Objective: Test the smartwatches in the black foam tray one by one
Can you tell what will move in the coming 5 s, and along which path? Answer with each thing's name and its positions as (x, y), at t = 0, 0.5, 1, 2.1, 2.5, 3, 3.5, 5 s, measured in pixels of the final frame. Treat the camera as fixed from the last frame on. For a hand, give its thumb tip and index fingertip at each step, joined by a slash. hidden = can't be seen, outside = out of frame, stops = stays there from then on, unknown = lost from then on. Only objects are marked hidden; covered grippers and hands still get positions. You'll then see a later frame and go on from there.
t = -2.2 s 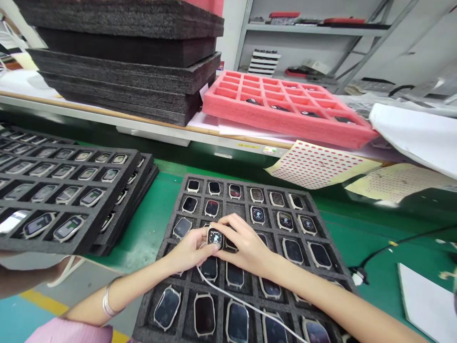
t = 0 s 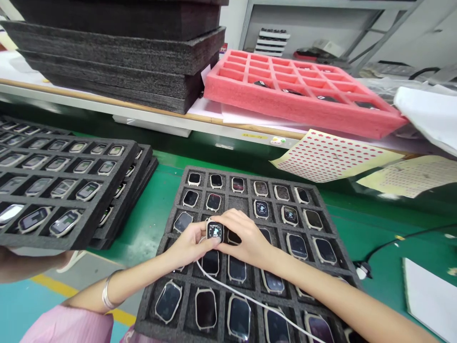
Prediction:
silver smartwatch body: (215, 232) (217, 234) (215, 238) (216, 237) (217, 239) (217, 238) (214, 229) (216, 242)
left hand: (224, 239)/(220, 237) (221, 244)/(220, 242) (218, 251)/(221, 249) (222, 246)/(223, 246) (221, 250)/(224, 249) (221, 246)/(220, 241) (218, 235)/(217, 231) (222, 260)/(216, 243)
right hand: (213, 242)/(210, 220) (214, 250)/(211, 222) (226, 245)/(212, 230) (224, 254)/(211, 227) (227, 244)/(213, 229) (226, 243)/(213, 226) (220, 243)/(209, 219) (229, 251)/(212, 228)

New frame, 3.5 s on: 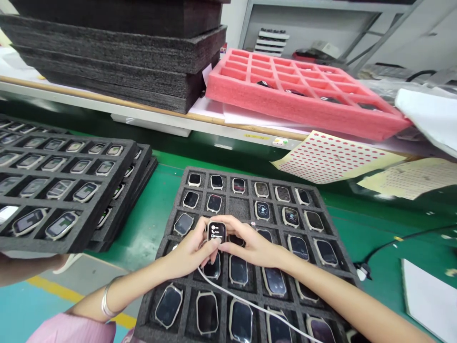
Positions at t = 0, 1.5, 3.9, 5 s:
silver smartwatch body: (216, 233) (219, 247) (372, 250) (351, 243)
silver smartwatch body: (214, 203) (214, 203) (214, 203) (210, 212)
left hand: (219, 239)/(218, 234) (223, 264)/(218, 246) unknown
right hand: (221, 247)/(210, 221) (231, 255)/(213, 231) (356, 241)/(359, 235) (211, 218)/(204, 200)

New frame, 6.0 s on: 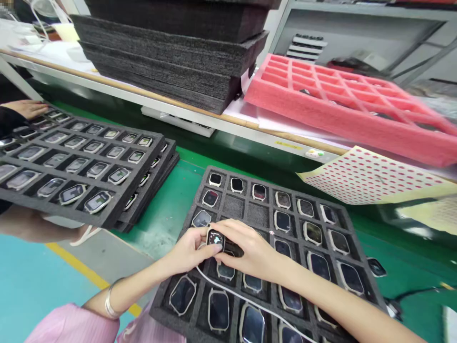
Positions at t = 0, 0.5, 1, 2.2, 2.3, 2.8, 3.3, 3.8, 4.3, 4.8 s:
black charging dock with white cable: hidden hidden hidden (213, 232) (208, 233) (205, 239) (203, 239) (200, 238) hidden hidden
silver smartwatch body: (216, 241) (215, 241) (216, 241) (231, 213) (233, 201) stops
silver smartwatch body: (210, 198) (210, 198) (210, 198) (210, 198) (210, 198) (210, 197) (206, 240) (211, 235) (205, 243) (203, 245)
left hand: (222, 246)/(224, 243) (221, 245)/(223, 241) (223, 246)/(224, 241) (224, 257)/(226, 232) (220, 255)/(223, 233) (215, 256)/(216, 246) (213, 252)/(217, 237) (213, 255)/(216, 234) (212, 248)/(216, 235) (209, 250)/(214, 243)
right hand: (217, 252)/(209, 227) (216, 255)/(209, 228) (217, 254)/(209, 229) (227, 225)/(225, 204) (231, 212)/(230, 196) (208, 203)/(212, 197) (212, 253)/(200, 231) (214, 247)/(202, 228) (208, 254)/(197, 234) (208, 254)/(196, 234)

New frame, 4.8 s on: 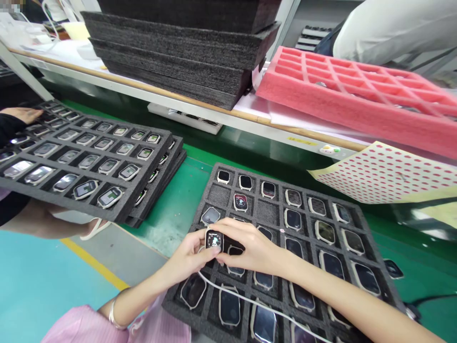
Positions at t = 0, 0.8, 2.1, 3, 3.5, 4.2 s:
silver smartwatch body: (214, 242) (215, 242) (223, 196) stops
silver smartwatch body: (211, 217) (211, 217) (217, 220) (210, 248) (210, 253) (208, 252)
right hand: (220, 252)/(208, 231) (217, 253)/(211, 234) (214, 229)/(218, 210) (215, 261)/(202, 241) (215, 269)/(204, 241) (211, 271)/(201, 239)

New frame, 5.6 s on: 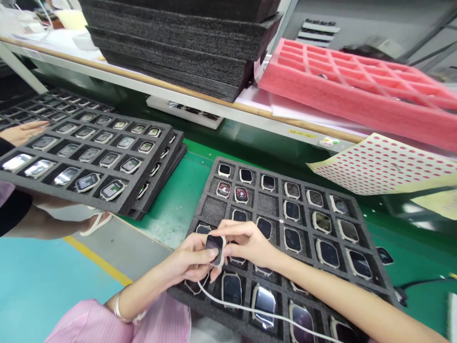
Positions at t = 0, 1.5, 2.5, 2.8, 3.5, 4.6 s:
silver smartwatch body: (214, 249) (213, 239) (212, 230) (209, 211) (179, 191) (179, 191)
silver smartwatch body: (240, 217) (240, 217) (240, 217) (240, 217) (239, 215) (220, 250)
left hand: (219, 248)/(220, 261) (218, 241)/(219, 246) (221, 263)/(220, 238) (224, 255)/(223, 235) (230, 255)/(230, 242) (231, 253)/(229, 245)
right hand: (223, 252)/(211, 234) (218, 255)/(206, 229) (212, 244)/(211, 230) (207, 222)/(200, 207) (234, 210)/(234, 209) (223, 256)/(212, 237)

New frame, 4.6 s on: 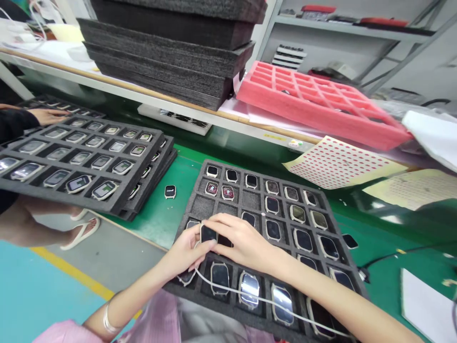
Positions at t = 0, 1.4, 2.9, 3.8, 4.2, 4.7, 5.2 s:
silver smartwatch body: (208, 235) (212, 239) (234, 217) stops
silver smartwatch body: (248, 220) (248, 220) (244, 240) (242, 247) (240, 242) (241, 245) (243, 259)
left hand: (219, 239)/(218, 234) (220, 245)/(220, 238) (255, 247)/(251, 243) (259, 254)/(255, 251) (248, 242)/(242, 253) (248, 247)/(246, 252) (247, 265)/(240, 268)
right hand: (212, 243)/(202, 226) (214, 250)/(208, 231) (249, 249)/(240, 231) (244, 258)/(240, 239) (242, 254)/(239, 233) (248, 242)/(237, 231) (256, 264)/(246, 246)

